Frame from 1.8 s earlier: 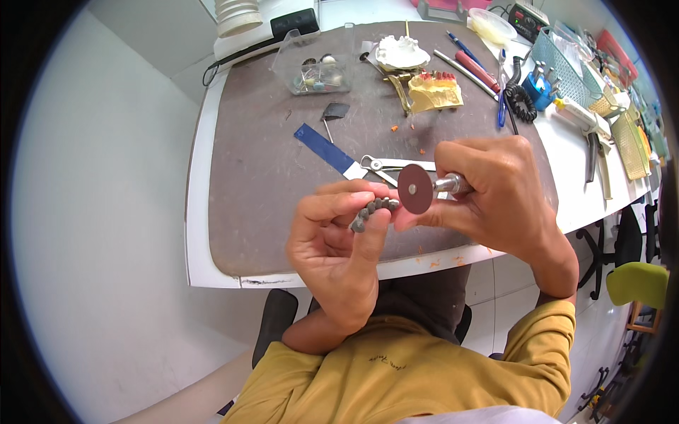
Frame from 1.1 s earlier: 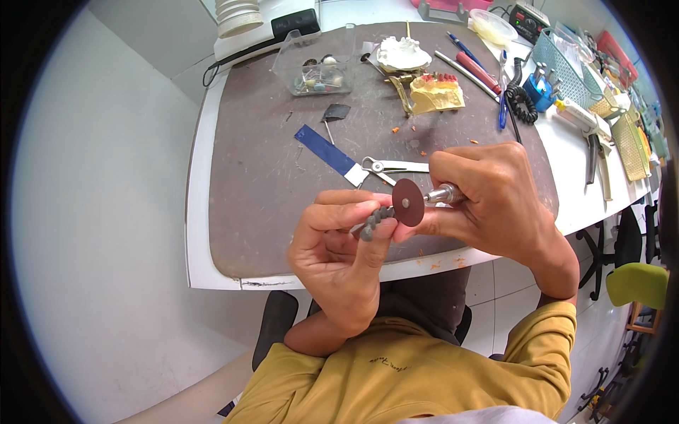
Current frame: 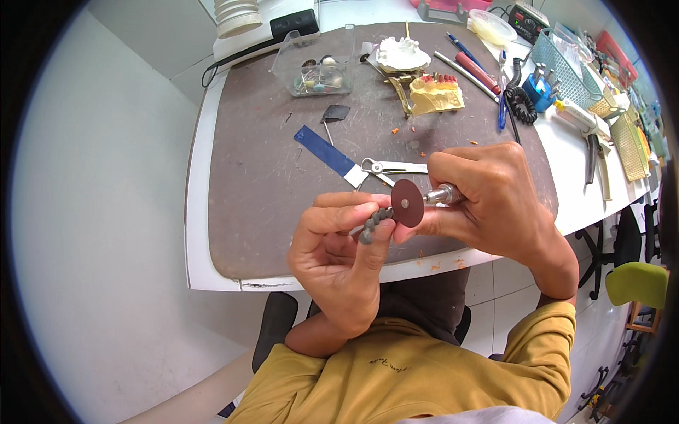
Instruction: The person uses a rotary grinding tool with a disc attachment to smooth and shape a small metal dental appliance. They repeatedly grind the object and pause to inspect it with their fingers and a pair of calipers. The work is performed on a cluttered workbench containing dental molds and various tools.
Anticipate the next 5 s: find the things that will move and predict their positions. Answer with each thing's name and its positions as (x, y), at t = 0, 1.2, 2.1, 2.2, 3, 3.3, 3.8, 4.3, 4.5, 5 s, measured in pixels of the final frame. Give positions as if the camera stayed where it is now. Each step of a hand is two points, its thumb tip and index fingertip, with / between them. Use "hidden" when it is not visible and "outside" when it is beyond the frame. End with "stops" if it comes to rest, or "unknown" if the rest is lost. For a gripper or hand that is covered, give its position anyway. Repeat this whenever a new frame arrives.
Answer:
rotary grinding tool with brown disc: (436, 196) (469, 181) (435, 195) stops
small metal dental bridge: (375, 222) (386, 195) (382, 211) stops
left hand: (385, 226)/(361, 211) (377, 199)/(373, 176) (390, 222)/(367, 206) (390, 222)/(367, 206) (389, 226)/(372, 202) (388, 223)/(371, 202) (388, 223)/(371, 199) (389, 225)/(372, 203) (391, 224)/(374, 201) (386, 220)/(369, 199)
right hand: (402, 234)/(457, 198) (422, 207)/(456, 175) (397, 229)/(455, 196) (397, 229)/(455, 196) (402, 229)/(452, 195) stops

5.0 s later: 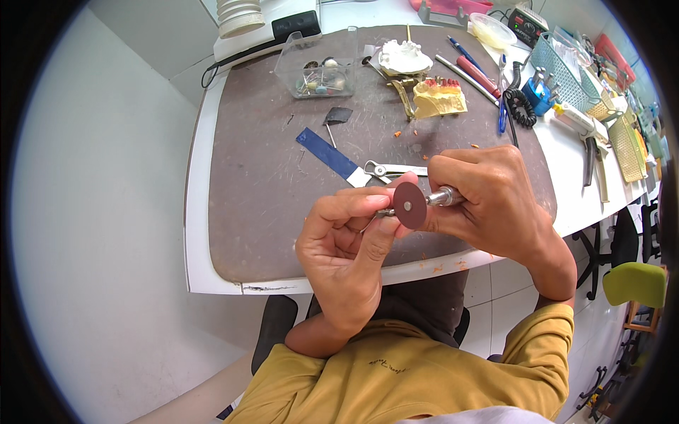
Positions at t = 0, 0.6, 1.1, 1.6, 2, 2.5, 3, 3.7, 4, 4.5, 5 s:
rotary grinding tool with brown disc: (438, 198) (441, 195) (442, 188) (435, 194) (435, 195) (436, 195) (436, 195) (480, 162) (475, 191) (475, 193) (460, 184)
small metal dental bridge: (384, 213) (386, 208) (384, 203) (383, 207) (384, 208) (383, 210) (383, 210) (400, 195) (404, 198) (402, 197) (391, 197)
left hand: (391, 223)/(374, 202) (386, 222)/(373, 197) (383, 218)/(371, 191) (385, 219)/(372, 194) (387, 219)/(371, 194) (388, 220)/(372, 194) (388, 222)/(375, 197) (386, 210)/(376, 184) stops
right hand: (405, 228)/(452, 198) (406, 225)/(455, 192) (408, 217)/(461, 189) (407, 221)/(453, 194) (407, 221)/(450, 193) (406, 222)/(450, 192) (406, 222)/(455, 194) (439, 194)/(446, 155) (438, 199)/(438, 182) (438, 201)/(438, 189) (415, 217)/(461, 183)

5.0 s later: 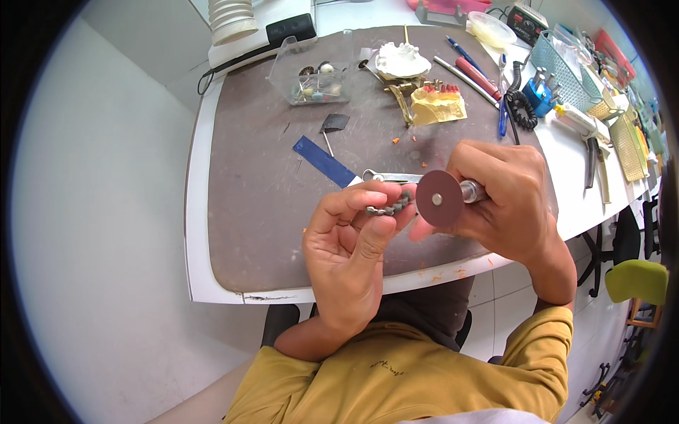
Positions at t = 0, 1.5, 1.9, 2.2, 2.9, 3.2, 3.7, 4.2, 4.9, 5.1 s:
rotary grinding tool with brown disc: (460, 194) (442, 206) (440, 206) (441, 204) (445, 194) (445, 180) (445, 198) (441, 198) (444, 205) (438, 203)
small metal dental bridge: (390, 209) (387, 224) (387, 224) (386, 222) (387, 215) (394, 199) (392, 207) (392, 207) (392, 216) (387, 213)
left hand: (389, 222)/(379, 197) (397, 232)/(383, 213) (396, 235)/(381, 212) (398, 234)/(381, 212) (389, 230)/(379, 207) (395, 209)/(386, 193) (395, 216)/(388, 200) (399, 217)/(386, 200) (398, 225)/(385, 207) (394, 223)/(383, 205)
right hand: (415, 227)/(462, 192) (410, 235)/(460, 203) (411, 236)/(460, 202) (411, 236)/(461, 201) (406, 233)/(467, 198) (410, 212)/(467, 184) (412, 221)/(466, 188) (410, 227)/(468, 192) (418, 234)/(467, 195) (415, 231)/(463, 194)

